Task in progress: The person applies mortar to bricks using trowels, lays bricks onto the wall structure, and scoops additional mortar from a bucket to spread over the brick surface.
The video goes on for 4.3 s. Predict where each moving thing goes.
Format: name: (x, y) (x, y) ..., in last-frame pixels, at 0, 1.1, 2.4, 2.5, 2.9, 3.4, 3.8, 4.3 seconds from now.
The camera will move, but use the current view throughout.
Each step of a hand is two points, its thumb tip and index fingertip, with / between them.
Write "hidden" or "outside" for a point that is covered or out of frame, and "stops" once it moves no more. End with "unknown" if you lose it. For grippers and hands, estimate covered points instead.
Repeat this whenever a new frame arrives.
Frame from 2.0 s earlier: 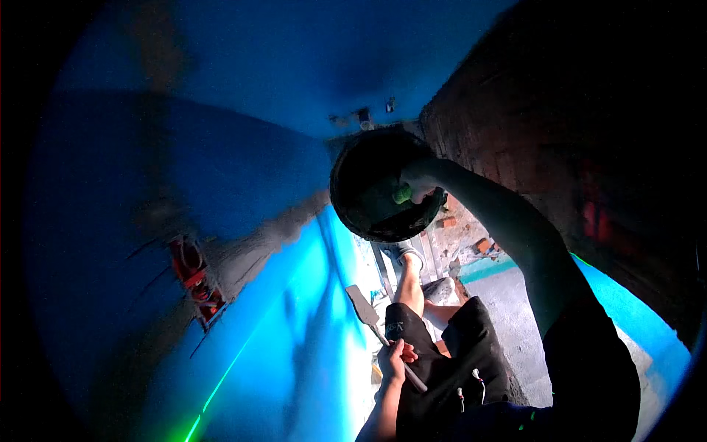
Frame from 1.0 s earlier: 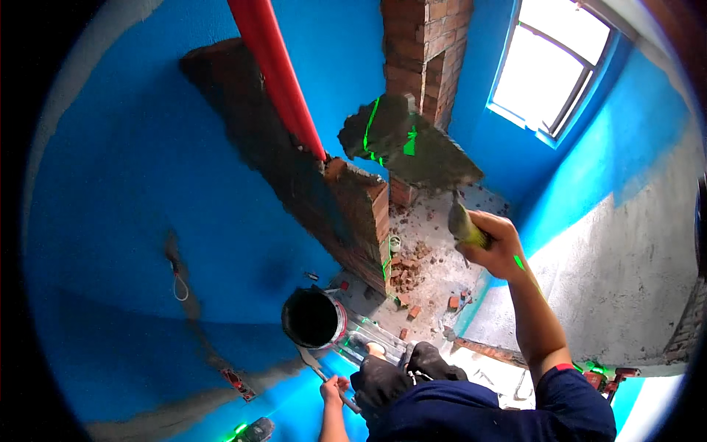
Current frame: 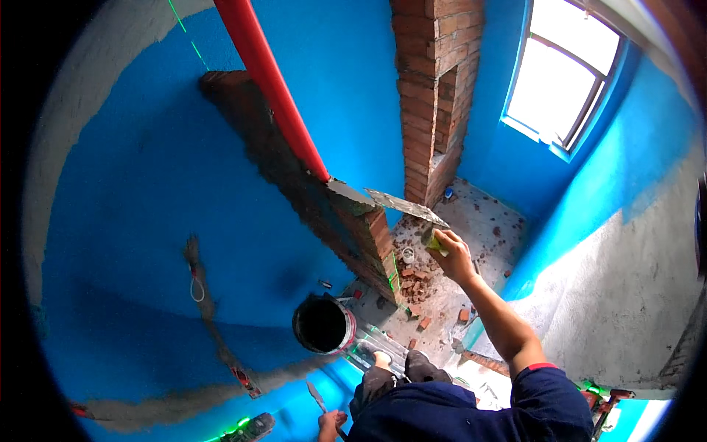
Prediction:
green-handled trowel: (423, 219) (371, 275) (342, 334) (352, 333) stops
long metal brick trowel: (323, 407) (336, 404) (334, 396) (336, 391) (329, 372) (400, 384) (461, 428) (472, 423)
left hand: (336, 410)/(340, 412) (344, 403)/(347, 407) (345, 399)/(350, 404) (348, 395)/(352, 398) (337, 373)/(346, 379) (398, 384)/(397, 397) (402, 397)/(399, 400) (399, 394)/(393, 399)
right hand: (431, 250)/(435, 232) (366, 313)/(377, 316) (347, 338)/(350, 338) (357, 339)/(360, 338) (355, 361)/(361, 364) (402, 399)/(395, 407) (445, 439)/outside (462, 422)/(458, 430)

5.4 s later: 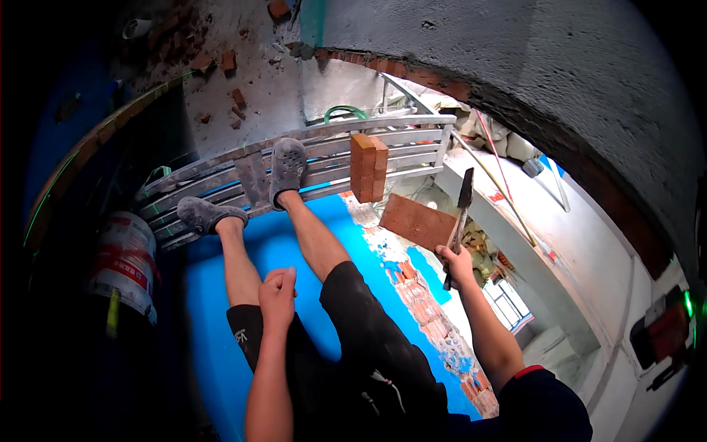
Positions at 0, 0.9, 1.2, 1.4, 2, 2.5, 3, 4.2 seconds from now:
long metal brick trowel: (460, 223) (373, 237) (384, 226) (406, 181) (390, 138) (392, 137) (399, 132) (312, 295)
red clay brick: (418, 222) (255, 248) (247, 246) (253, 246) (284, 178) (344, 162) (330, 162) (330, 162)
red clay brick: (378, 168) (378, 168) (378, 168) (378, 168) (378, 168) (379, 164) (385, 166) (228, 306)
left hand: (291, 269)/(293, 286) (238, 273)/(252, 254) (234, 268)/(247, 252) (245, 262)/(252, 251) (285, 211)/(269, 189) (350, 199)/(337, 185) (312, 200)/(299, 186) (228, 320)/(229, 276)
right hand: (439, 249)/(442, 249) (364, 267)/(364, 277) (371, 241)/(372, 250) (384, 202)/(403, 206) (378, 166)/(387, 163) (377, 166)/(385, 168) (389, 164)/(398, 158) (386, 340)/(367, 317)

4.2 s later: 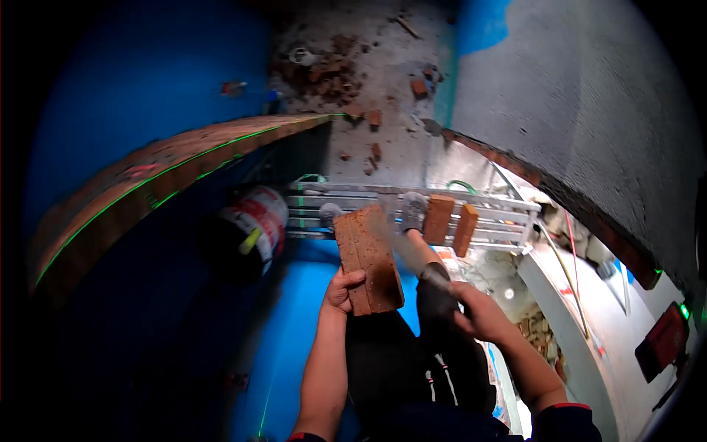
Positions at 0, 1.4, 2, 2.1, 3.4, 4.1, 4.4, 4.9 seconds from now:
long metal brick trowel: (425, 267) (216, 247) hidden hidden hidden hidden hidden (242, 282)
red clay brick: (369, 261) (303, 306) (318, 296) (318, 296) (309, 301) (305, 302) (290, 305) (272, 330)
left hand: (360, 272)/(368, 252) (318, 292)/(316, 281) (328, 276)/(325, 265) (328, 276)/(325, 265) (326, 271)/(322, 261) (323, 275)/(320, 265) (308, 284)/(304, 274) (280, 313)/(281, 298)
right hand: (456, 312)/(452, 289) (225, 240)/(227, 233) (244, 230)/(243, 224) (244, 230)/(244, 224) (246, 224)/(247, 216) (244, 223)/(246, 213) (238, 224)/(242, 215) (251, 284)/(277, 284)

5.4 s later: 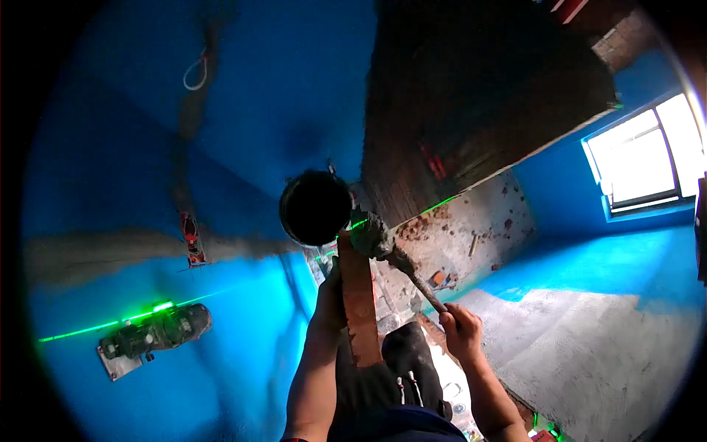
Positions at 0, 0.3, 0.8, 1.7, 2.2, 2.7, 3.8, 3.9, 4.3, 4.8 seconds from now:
long metal brick trowel: (407, 269) (418, 280) (477, 292) (449, 334) (507, 278) (461, 309) (513, 275) (508, 239) (508, 234) (493, 238)
red clay brick: (358, 298) (368, 292) (373, 282) (409, 282) (391, 266) (364, 252) (369, 305) (369, 307) (363, 305) (350, 298)
left hand: (339, 267)/(367, 271) (347, 253)/(379, 264) (340, 241)/(392, 262) (385, 231)/(432, 242) (369, 215)/(428, 252) (349, 207)/(397, 229) (361, 237)/(390, 244) (367, 244)/(394, 253) (356, 253)/(385, 266) (342, 246)/(374, 263)
right hand: (441, 315)/(443, 308) (449, 332)/(458, 322) (491, 375)/(497, 364) (473, 367)/(483, 354) (513, 357)/(486, 374) (493, 357)/(478, 381) (616, 304)/(620, 314) (608, 280)/(615, 292) (580, 286)/(581, 323) (544, 290)/(538, 333)

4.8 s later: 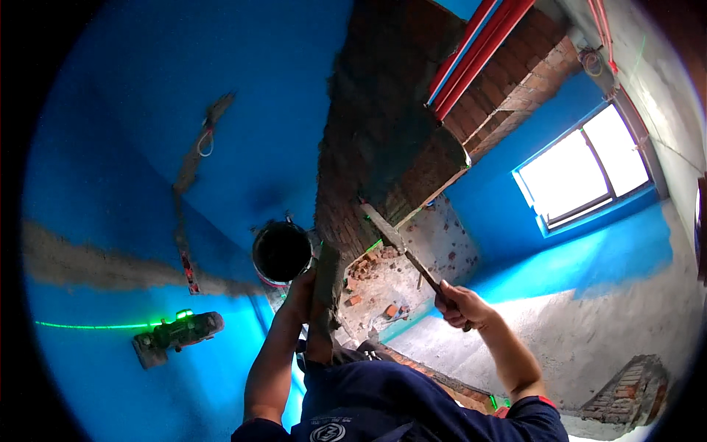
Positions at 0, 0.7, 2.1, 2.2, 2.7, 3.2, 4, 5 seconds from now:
long metal brick trowel: (407, 254) (377, 303) (291, 253) (285, 259) (284, 256) (282, 253) (374, 311) (410, 313)
red clay brick: (323, 303) (319, 265) (307, 355) (302, 356) (306, 352) (307, 351) (317, 295) (336, 262)
left hand: (316, 268)/(336, 279) (298, 247)/(320, 245) (298, 352)/(313, 341) (294, 353)/(308, 343) (296, 350)/(312, 339) (297, 350)/(313, 338) (295, 280)/(314, 273) (313, 248)/(343, 251)
right hand: (446, 281)/(449, 309) (408, 329)/(414, 346) (298, 253)/(301, 255) (291, 260)/(294, 261) (294, 255)/(297, 253) (294, 245)/(306, 245) (394, 336)/(395, 332) (429, 360)/(433, 349)

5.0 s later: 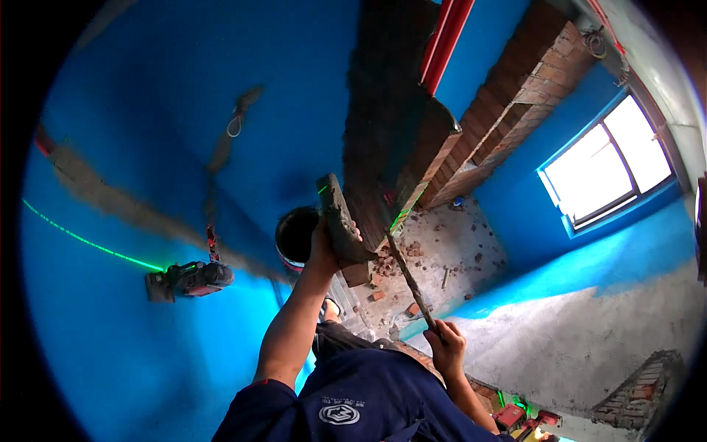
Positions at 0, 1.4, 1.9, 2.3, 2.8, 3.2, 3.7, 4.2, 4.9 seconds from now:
long metal brick trowel: (411, 282) (411, 274) (414, 284) (400, 255) (441, 260) (422, 290) (391, 259) (439, 271) (590, 274)
red clay brick: (345, 229) (367, 202) (359, 198) (369, 207) (359, 219) (356, 217) (368, 250) (365, 242) (484, 211)
left hand: (324, 214)/(351, 219) (331, 196)/(357, 179) (317, 200)/(345, 179) (326, 208)/(349, 190) (337, 207)/(358, 195) (338, 202)/(359, 193) (359, 230)/(383, 234) (360, 228)/(390, 238) (454, 198)/(483, 199)
right hand: (428, 333)/(433, 322) (434, 316)/(440, 305) (455, 331)/(459, 321) (443, 307)/(448, 295) (462, 315)/(468, 303) (455, 331)/(460, 322) (414, 308)/(421, 295) (426, 329)/(440, 316) (478, 274)/(520, 260)

